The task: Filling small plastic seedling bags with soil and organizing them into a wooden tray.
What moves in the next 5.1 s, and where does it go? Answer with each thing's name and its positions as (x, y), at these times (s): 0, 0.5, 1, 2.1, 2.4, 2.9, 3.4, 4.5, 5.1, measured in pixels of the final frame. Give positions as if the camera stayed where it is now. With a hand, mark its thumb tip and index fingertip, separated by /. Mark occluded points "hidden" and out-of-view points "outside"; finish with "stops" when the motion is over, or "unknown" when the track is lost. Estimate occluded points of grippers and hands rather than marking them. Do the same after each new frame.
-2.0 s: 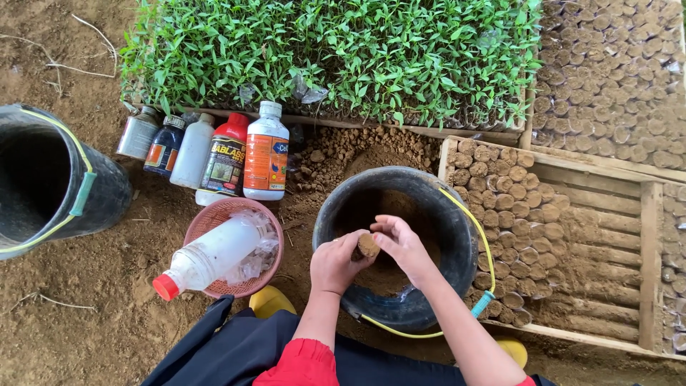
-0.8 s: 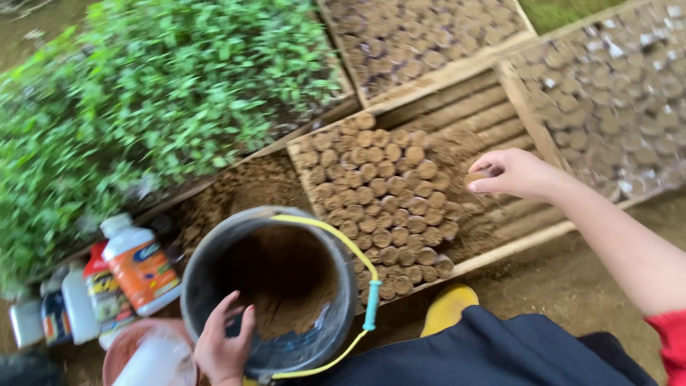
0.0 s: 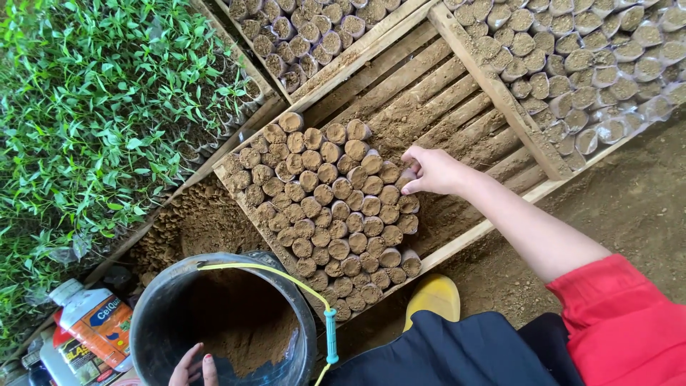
small soil-filled plastic seedling bag: hidden hidden hidden (247, 348) (199, 375) (199, 367) (190, 376) (191, 372) (201, 366)
left hand: (208, 360)/(196, 351) (212, 359)/(200, 351) (200, 352)/(196, 346) outside outside/(172, 378) (190, 377)/(184, 377) (188, 378)/(188, 377) (194, 385)/(183, 375) outside/(180, 376)
right hand: (406, 195)/(405, 161) (413, 182)/(408, 174) (386, 177)/(383, 182) (248, 346)/(251, 344) (214, 366)/(214, 361) (215, 363)/(216, 362) (241, 363)/(236, 340) (198, 385)/(192, 366) (208, 361)/(214, 337)

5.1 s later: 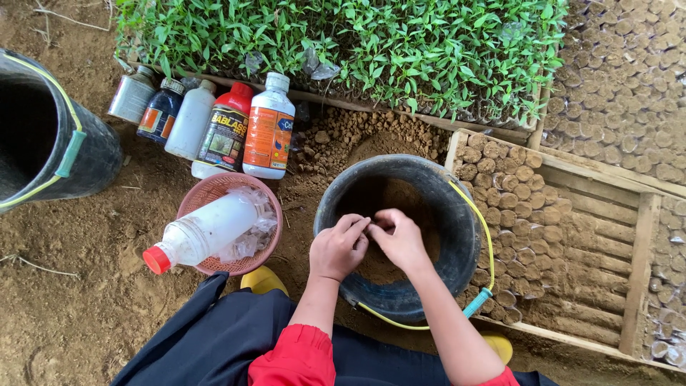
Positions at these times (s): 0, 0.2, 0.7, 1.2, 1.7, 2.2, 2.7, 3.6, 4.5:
left hand: (358, 235)/(367, 220) (359, 235)/(368, 221) (357, 233)/(367, 217) (357, 233)/(367, 218) (357, 234)/(367, 217) (363, 239)/(369, 206) (371, 243)/(371, 218) (375, 240)/(370, 213) (372, 241)/(370, 212)
right hand: (372, 229)/(377, 218) (373, 230)/(374, 232) (365, 251)/(369, 239) (379, 231)/(376, 223) (384, 226)/(379, 208) (377, 226)/(383, 203) (371, 239)/(371, 208) (397, 238)/(391, 230) (380, 233)/(387, 208)

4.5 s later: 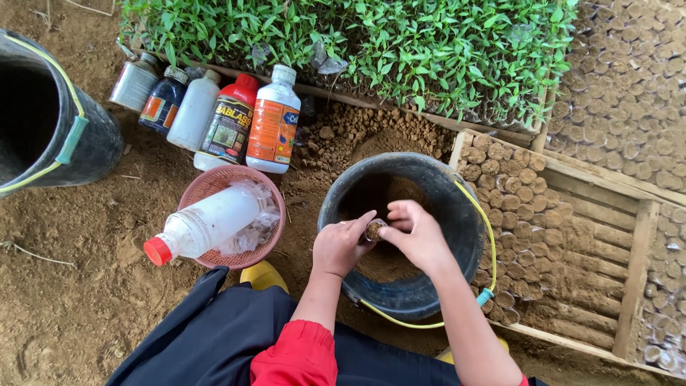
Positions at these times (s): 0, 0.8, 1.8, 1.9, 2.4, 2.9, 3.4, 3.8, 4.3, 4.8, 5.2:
right hand: (384, 233)/(391, 208) (378, 234)/(382, 217) (386, 246)/(381, 239) (401, 222)/(395, 215) (395, 207)/(377, 223) (395, 230)/(398, 223) (387, 252)/(379, 242) (408, 234)/(391, 216) (399, 221)/(391, 205) (381, 211)/(387, 200) (365, 234)/(382, 200)

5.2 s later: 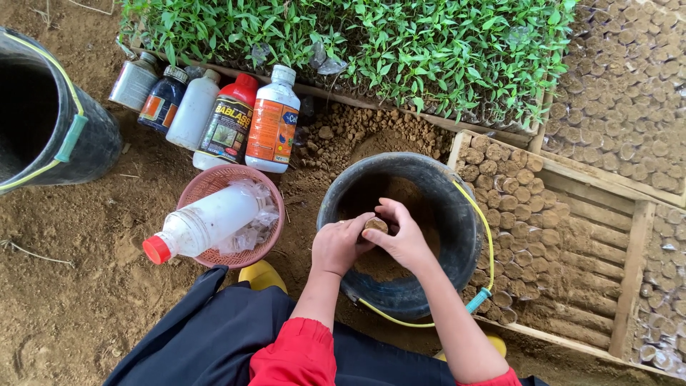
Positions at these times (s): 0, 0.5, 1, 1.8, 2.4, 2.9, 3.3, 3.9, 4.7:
right hand: (363, 234)/(380, 200) (375, 215)/(382, 199) (374, 217)/(381, 200) (372, 230)/(377, 206) (376, 227)/(380, 224) (367, 162)/(382, 116) (370, 230)/(381, 203) (390, 233)/(398, 221) (391, 232)/(384, 224)

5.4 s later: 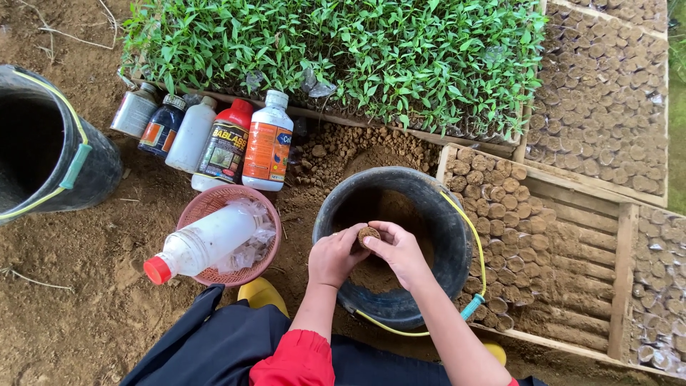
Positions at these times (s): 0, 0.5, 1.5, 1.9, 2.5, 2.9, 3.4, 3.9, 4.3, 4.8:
small soil-filled plastic seedling bag: (368, 237) (363, 241) (366, 240) (364, 239) (364, 236) (373, 236) (457, 263) (564, 268) (547, 300) (525, 300)
left hand: (371, 251)/(364, 224) (369, 251)/(363, 225) (367, 254)/(361, 227) (369, 253)/(363, 225) (365, 252)/(359, 223) (375, 250)/(365, 224) (373, 245)/(362, 216) (367, 238)/(359, 216) (366, 232)/(363, 212) (364, 229)/(362, 212)
right hand: (363, 241)/(369, 224) (363, 238)/(368, 222) (378, 227)/(380, 220) (362, 282)/(357, 278) (389, 232)/(391, 217) (370, 234)/(371, 224) (459, 280)/(450, 247) (552, 275)/(545, 267) (541, 306)/(545, 304) (521, 308)/(522, 298)

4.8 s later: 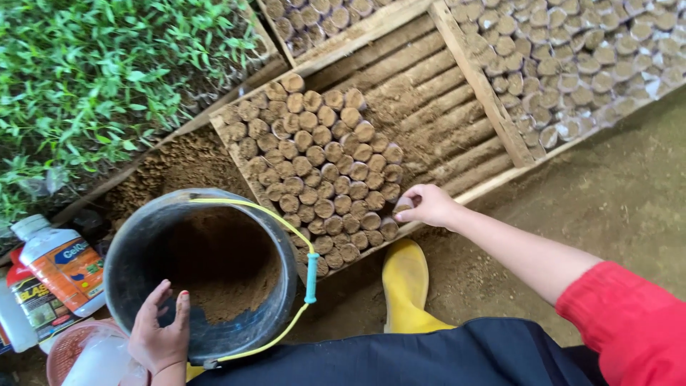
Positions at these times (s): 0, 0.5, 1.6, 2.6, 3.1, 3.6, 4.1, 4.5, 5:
small soil-filled plastic seedling bag: (404, 208) (388, 210) (383, 209) hidden hidden hidden hidden hidden hidden
bunch of empty clear plastic bags: hidden hidden hidden hidden hidden hidden (142, 372) (131, 385) outside
left hand: (182, 294)/(163, 284) (175, 293)/(160, 286) (177, 293)/(159, 287) (160, 301)/(159, 296) (153, 321)/(153, 328) (166, 322)/(161, 315) (151, 341)/(157, 331) (152, 332)/(161, 323) (172, 338)/(185, 334)
right hand: (401, 221)/(404, 206) (384, 216)/(397, 202) (380, 217)/(398, 199) (270, 274)/(274, 280) (98, 359)/(93, 360) outside (141, 384)/(153, 372) (136, 383)/(137, 383) outside

